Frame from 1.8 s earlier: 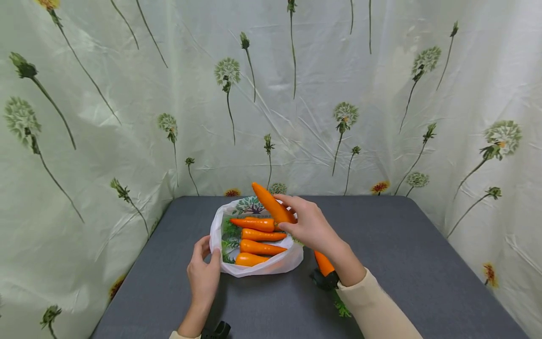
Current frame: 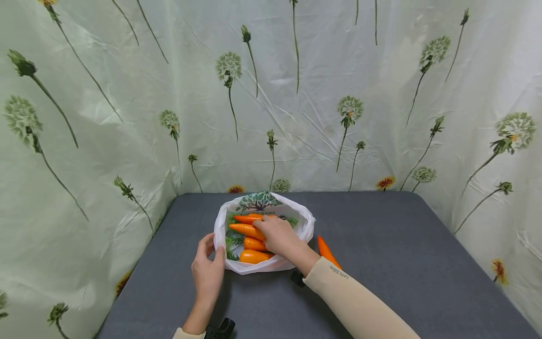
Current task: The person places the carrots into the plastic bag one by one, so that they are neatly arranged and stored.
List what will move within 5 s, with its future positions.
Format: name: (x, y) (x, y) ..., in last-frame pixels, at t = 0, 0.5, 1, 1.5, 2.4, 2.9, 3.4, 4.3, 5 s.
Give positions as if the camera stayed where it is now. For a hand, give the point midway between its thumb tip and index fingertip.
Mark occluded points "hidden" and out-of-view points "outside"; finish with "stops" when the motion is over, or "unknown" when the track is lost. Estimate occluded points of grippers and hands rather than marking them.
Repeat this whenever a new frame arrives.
right hand: (255, 234) (255, 235) (255, 234) (257, 228) (286, 234) (306, 245) (316, 256) (321, 265) (322, 261)

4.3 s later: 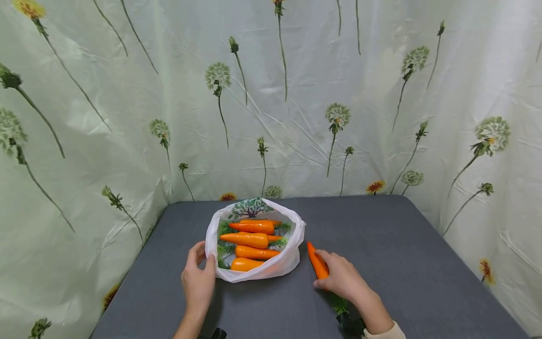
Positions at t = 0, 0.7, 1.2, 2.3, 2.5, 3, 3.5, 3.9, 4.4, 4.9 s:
dark orange carrot with green leaves: (318, 265) (319, 260) (321, 257) (323, 247) (321, 244) (316, 238) (314, 240) (313, 241) (308, 241) (303, 241)
right hand: (312, 270) (313, 265) (314, 263) (318, 250) (317, 249) (311, 243) (309, 246) (309, 246) (305, 247) (300, 247)

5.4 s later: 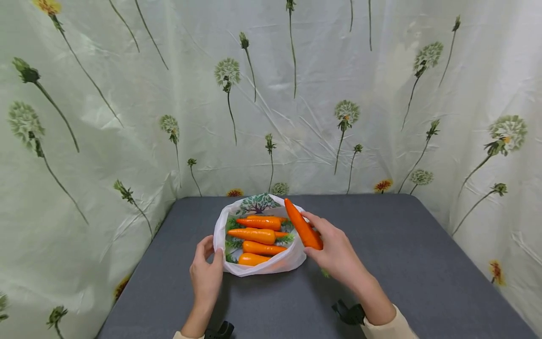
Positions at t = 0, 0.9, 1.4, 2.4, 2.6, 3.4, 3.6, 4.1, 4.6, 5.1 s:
dark orange carrot with green leaves: (304, 228) (276, 212) (268, 206) (253, 222) (254, 229) (250, 245) (250, 246) (251, 250) stops
right hand: (301, 233) (274, 217) (264, 211) (252, 228) (252, 235) (254, 249) (254, 251) (255, 255) (252, 252) (261, 240)

